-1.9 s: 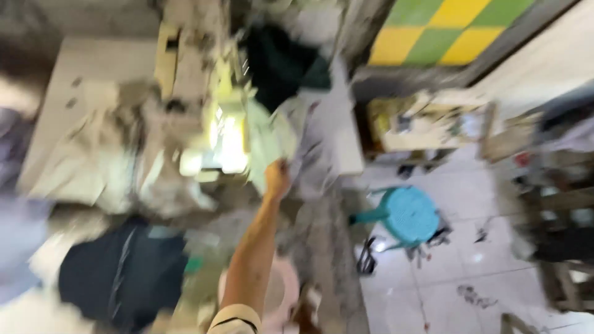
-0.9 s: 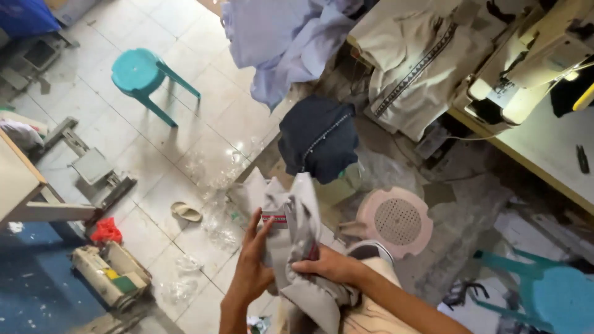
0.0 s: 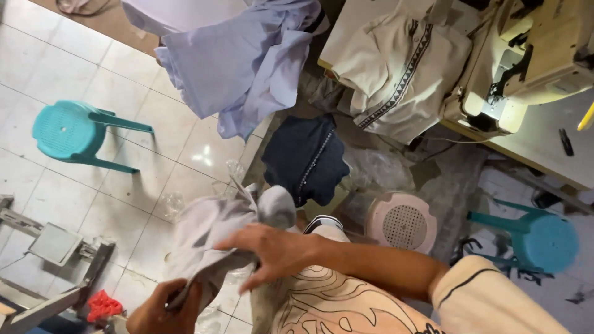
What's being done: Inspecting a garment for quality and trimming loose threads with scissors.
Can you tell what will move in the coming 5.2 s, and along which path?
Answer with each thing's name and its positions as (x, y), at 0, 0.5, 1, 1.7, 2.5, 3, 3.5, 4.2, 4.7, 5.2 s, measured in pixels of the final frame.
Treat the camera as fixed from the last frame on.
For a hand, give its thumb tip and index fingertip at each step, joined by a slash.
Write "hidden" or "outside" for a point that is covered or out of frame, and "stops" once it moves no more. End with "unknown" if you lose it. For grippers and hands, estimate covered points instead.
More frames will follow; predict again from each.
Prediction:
light grey shirt with red-striped trim: (226, 237) (114, 187) (9, 84) outside outside outside outside outside outside outside
left hand: (191, 283)/(182, 285) (27, 169)/(22, 169) outside outside outside outside outside outside outside outside
right hand: (241, 279)/(218, 240) (126, 148)/(129, 151) (11, 32)/(31, 46) outside outside outside outside outside outside outside

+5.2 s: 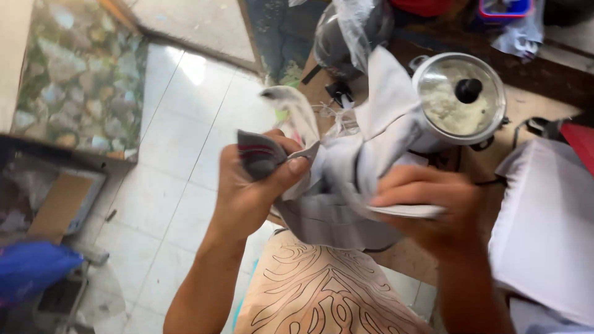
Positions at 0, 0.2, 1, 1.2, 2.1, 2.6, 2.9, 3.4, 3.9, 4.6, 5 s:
light grey shirt with red-striped trim: (348, 172) (300, 186) outside outside outside outside outside outside outside outside outside
left hand: (305, 160)/(301, 155) (294, 197)/(295, 206) outside outside outside outside outside outside outside outside outside
right hand: (386, 216)/(381, 201) (311, 215)/(311, 219) outside outside outside outside outside outside outside outside outside

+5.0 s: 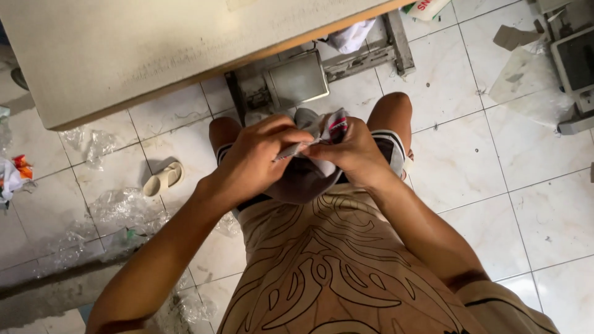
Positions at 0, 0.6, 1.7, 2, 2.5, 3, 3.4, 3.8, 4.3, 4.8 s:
light grey shirt with red-striped trim: (309, 162) (318, 162) (307, 171) (308, 158) (340, 216) (361, 206) (328, 180) (272, 173) (287, 181) (282, 181)
left hand: (296, 150)/(305, 150) (313, 140)/(319, 139) (295, 128)/(309, 129) (295, 131)/(306, 143) (346, 183)/(350, 191) (360, 225)/(368, 192) (331, 149)/(333, 149) (261, 175)/(267, 159) (290, 209)/(291, 203) (284, 193)/(293, 189)
right hand: (295, 155)/(304, 146) (325, 147)/(323, 144) (325, 157)/(333, 130) (310, 176)/(318, 153) (349, 211)/(347, 189) (385, 209)/(384, 204) (357, 183)/(363, 173) (334, 187)/(319, 171) (300, 233)/(293, 206) (296, 229)/(297, 203)

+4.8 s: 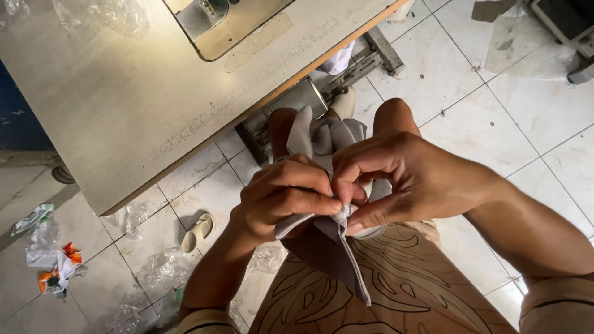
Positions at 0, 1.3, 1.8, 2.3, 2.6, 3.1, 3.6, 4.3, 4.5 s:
light grey shirt with red-striped trim: (327, 199) (502, 171) (357, 171) (353, 147) (355, 150) (360, 163) (366, 153) (379, 156) (381, 155)
right hand: (351, 240)/(346, 216) (510, 198)/(540, 196) (361, 192)/(370, 168) (379, 76)/(376, 72) (329, 169)/(326, 152) (334, 185)/(327, 184) (340, 194)/(338, 194) (361, 166)/(357, 175) (360, 166)/(359, 178)

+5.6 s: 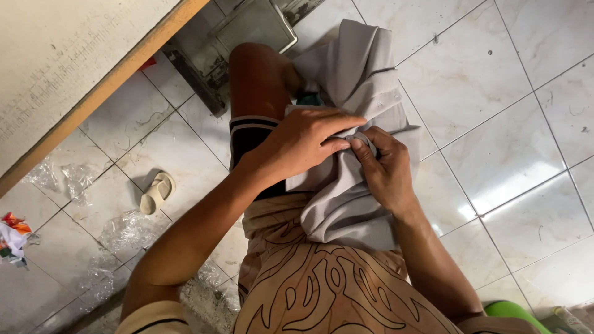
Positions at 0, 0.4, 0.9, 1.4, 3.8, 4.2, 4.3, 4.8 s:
light grey shirt with red-striped trim: (353, 139) (352, 141) (354, 148) (350, 141) (344, 161) (358, 166) (374, 174) (318, 149)
left hand: (348, 142)/(366, 120) (350, 139)/(374, 110) (346, 130)/(360, 101) (348, 124)/(351, 124) (341, 126)/(343, 99) (365, 117)/(351, 116) (376, 107)/(371, 103) (265, 119)/(268, 101)
right hand: (350, 136)/(349, 147) (353, 132)/(362, 132) (347, 131)/(349, 117) (352, 129)/(365, 117) unknown

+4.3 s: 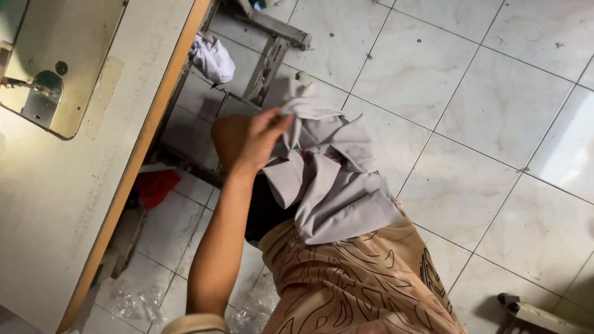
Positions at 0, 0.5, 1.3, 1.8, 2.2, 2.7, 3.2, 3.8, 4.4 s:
light grey shirt with red-striped trim: (329, 167) (259, 162) (304, 155) (230, 153) (258, 130) (258, 142) (260, 150) (263, 149) (260, 134)
black tailor's scissors: hidden (283, 192) (365, 180) (380, 118) (392, 67) (312, 181) (301, 185) stops
left hand: (299, 121)/(297, 120) (217, 160)/(213, 148) (278, 121)/(277, 119) (169, 256)/(167, 261) (287, 190)/(290, 187) (277, 168)/(270, 166) (285, 177)/(269, 171) (281, 177)/(268, 172) (273, 169)/(259, 164)
right hand: (539, 147)/(538, 150) (272, 179)/(273, 186) (335, 141)/(345, 129) unknown

